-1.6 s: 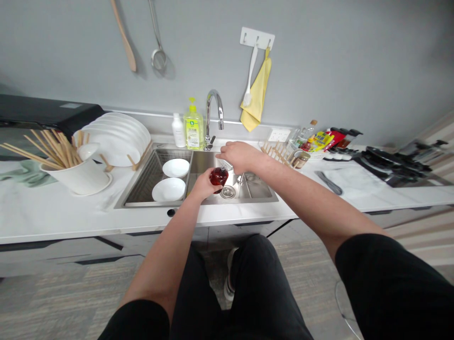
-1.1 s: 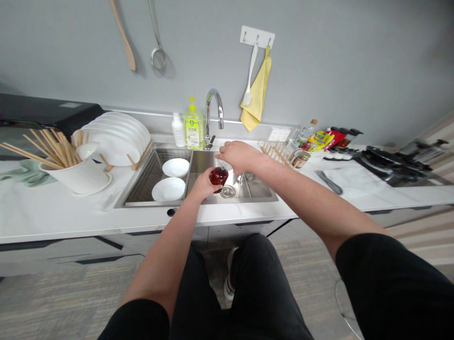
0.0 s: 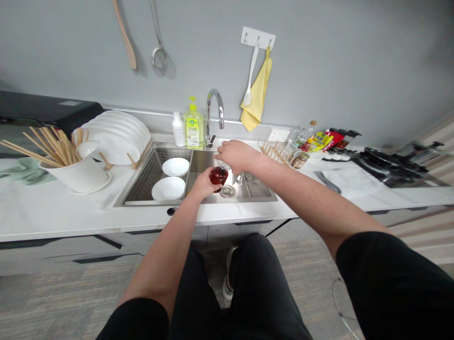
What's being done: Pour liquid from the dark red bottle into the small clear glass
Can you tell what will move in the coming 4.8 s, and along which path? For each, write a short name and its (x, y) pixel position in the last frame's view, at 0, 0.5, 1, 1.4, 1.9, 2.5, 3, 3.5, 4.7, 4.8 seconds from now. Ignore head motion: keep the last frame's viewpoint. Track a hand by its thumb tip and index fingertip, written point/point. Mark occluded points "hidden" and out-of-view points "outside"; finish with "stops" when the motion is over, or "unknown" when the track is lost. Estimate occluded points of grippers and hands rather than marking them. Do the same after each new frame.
dark red bottle: (219, 177) (219, 177) (219, 177) (218, 177) (218, 177) (218, 177) (218, 177) (220, 177) (228, 175) (232, 175)
small clear square bottle: (223, 162) (222, 163) (222, 162) (221, 162) (220, 162) (220, 162) (223, 164) (231, 164) (251, 188) (253, 190)
right hand: (228, 166)/(217, 160) (228, 166)/(218, 161) (228, 167)/(219, 161) (227, 168)/(219, 162) (226, 167)/(219, 163) (226, 168)/(219, 164) (229, 167)/(218, 161) (238, 169)/(222, 155) (249, 196)/(255, 182) (249, 198)/(255, 183)

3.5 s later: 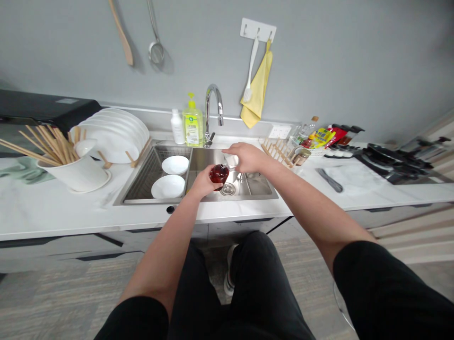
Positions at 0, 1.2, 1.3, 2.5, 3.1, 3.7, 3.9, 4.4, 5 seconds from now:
dark red bottle: (219, 175) (225, 173) (229, 173) (221, 208) (226, 209) stops
small clear square bottle: (231, 161) (251, 186) (253, 188) (248, 204) (246, 202) (252, 211) (249, 229) (249, 246) (253, 245)
white pump cap with tube: (106, 200) (106, 200) (106, 200) (106, 200) (104, 199) (101, 198) (193, 237) (229, 245) (247, 245)
left hand: (222, 185)/(218, 167) (224, 181)/(214, 163) (225, 182)/(214, 162) (219, 214)/(206, 187) (101, 204)/(78, 201) (108, 211)/(96, 205) (190, 243)/(184, 230) (232, 252)/(228, 238) (244, 250)/(262, 247)
right hand: (237, 167)/(222, 153) (249, 194)/(255, 180) (249, 196)/(255, 181) (247, 215)/(248, 195) (246, 213)/(247, 194) (252, 224)/(253, 199) (252, 247)/(254, 215) (248, 265)/(254, 230) (241, 260)/(250, 225)

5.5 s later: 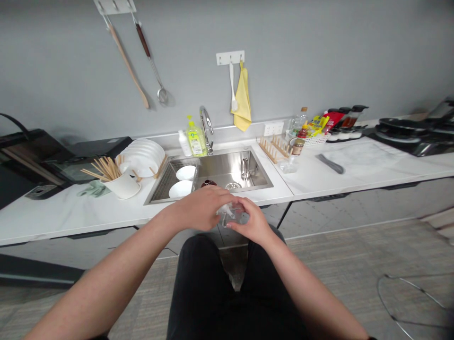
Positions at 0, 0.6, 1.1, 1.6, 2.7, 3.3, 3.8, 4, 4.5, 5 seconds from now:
small clear square bottle: (232, 214) (231, 216) (232, 218) (236, 226) (124, 202) (125, 200) (130, 198) stops
small clear square bottle: (288, 166) (288, 166) (288, 166) (288, 166) (288, 166) (288, 166) (288, 166) (291, 164) (282, 179) (248, 203)
white pump cap with tube: (292, 159) (292, 159) (292, 159) (292, 159) (292, 159) (292, 159) (292, 159) (294, 157) (284, 173) (241, 196)
left hand: (224, 215)/(237, 207) (224, 217)/(235, 207) (225, 219)/(234, 209) (230, 225)/(238, 219) (137, 198)/(120, 200) (141, 197)/(119, 199) (149, 209)/(151, 209) (148, 208)/(150, 208) (181, 209)/(180, 208) (243, 204)/(242, 198)
right hand: (226, 225)/(230, 198) (225, 227)/(229, 201) (227, 229)/(230, 202) (233, 240)/(230, 208) (257, 193)/(257, 190) (256, 193)/(255, 190) (283, 169)/(304, 162) (280, 165)/(301, 160) (274, 183)/(282, 174) (239, 217)/(243, 193)

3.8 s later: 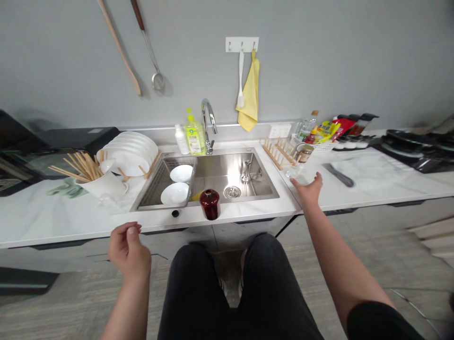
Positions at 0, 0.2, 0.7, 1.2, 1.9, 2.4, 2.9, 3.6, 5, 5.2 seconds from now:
small clear square bottle: (298, 176) (299, 173) (294, 194) (260, 227) (262, 238) (263, 237) (264, 237) (262, 236) (254, 237) (253, 233)
white pump cap with tube: (302, 167) (303, 166) (298, 187) (253, 220) (255, 230) (257, 226) (258, 228) (256, 228) (250, 228) (245, 219)
left hand: (134, 228)/(136, 226) (132, 228)/(136, 226) (176, 233)/(175, 231) (256, 232)/(255, 224) (265, 232)/(249, 224) (264, 232)/(248, 226) (265, 234)/(255, 225) (262, 234)/(254, 225) (259, 231)/(245, 232) (251, 221)/(237, 225)
right hand: (291, 180)/(316, 173) (287, 173)/(310, 170) (286, 199)/(294, 187) (249, 246)/(254, 214) (255, 248)/(258, 223) (251, 246)/(258, 223) (255, 245)/(259, 225) (252, 247)/(258, 225) (245, 250)/(255, 224) (245, 246)/(254, 222)

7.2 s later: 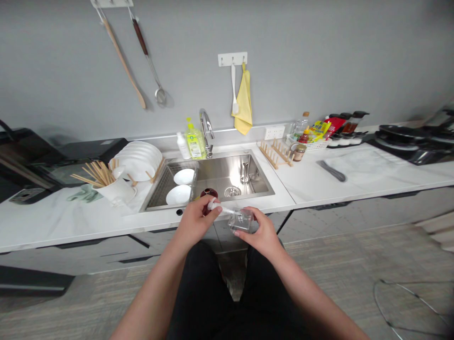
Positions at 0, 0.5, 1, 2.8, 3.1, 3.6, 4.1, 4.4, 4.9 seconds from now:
dark red bottle: (209, 198) (209, 198) (209, 198) (209, 198) (209, 198) (209, 198) (208, 200) (209, 201) (241, 173)
small clear square bottle: (240, 220) (237, 218) (243, 214) (244, 215) (241, 217) (223, 230) (189, 225) (178, 215) (207, 173)
white pump cap with tube: (216, 207) (154, 212) (87, 225) (99, 220) stops
left hand: (221, 207)/(219, 206) (154, 220)/(154, 215) (100, 227)/(87, 233) (92, 217)/(78, 219) (172, 222)/(168, 217) (226, 248)/(219, 217) (192, 236)/(179, 215) (184, 224)/(169, 208) (211, 181)/(200, 167)
right hand: (236, 231)/(243, 211) (232, 229)/(238, 209) (238, 222)/(244, 205) (238, 224)/(245, 205) (235, 226)/(242, 204) (219, 250)/(220, 217) (208, 219)/(215, 188) (207, 211)/(210, 191) (237, 180)/(240, 167)

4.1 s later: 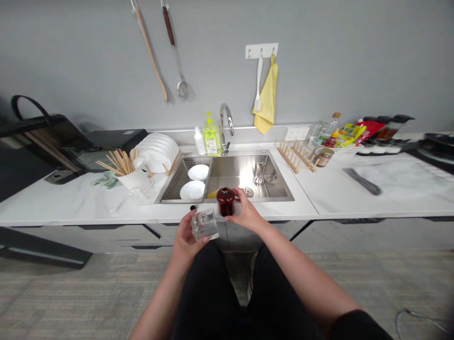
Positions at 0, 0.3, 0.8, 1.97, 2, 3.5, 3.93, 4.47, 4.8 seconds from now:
dark red bottle: (226, 201) (227, 201) (262, 175) (255, 179) stops
small clear square bottle: (205, 225) (195, 213) (227, 172) (235, 176) stops
left hand: (208, 237)/(196, 213) (201, 223)/(186, 204) (231, 181)/(220, 166) (237, 181)/(230, 167) (237, 181)/(230, 167) (238, 183)/(233, 168) stops
right hand: (224, 220)/(233, 188) (223, 212)/(227, 191) (257, 182)/(260, 168) (251, 189)/(251, 173) (251, 189)/(251, 173) (252, 190)/(249, 176) stops

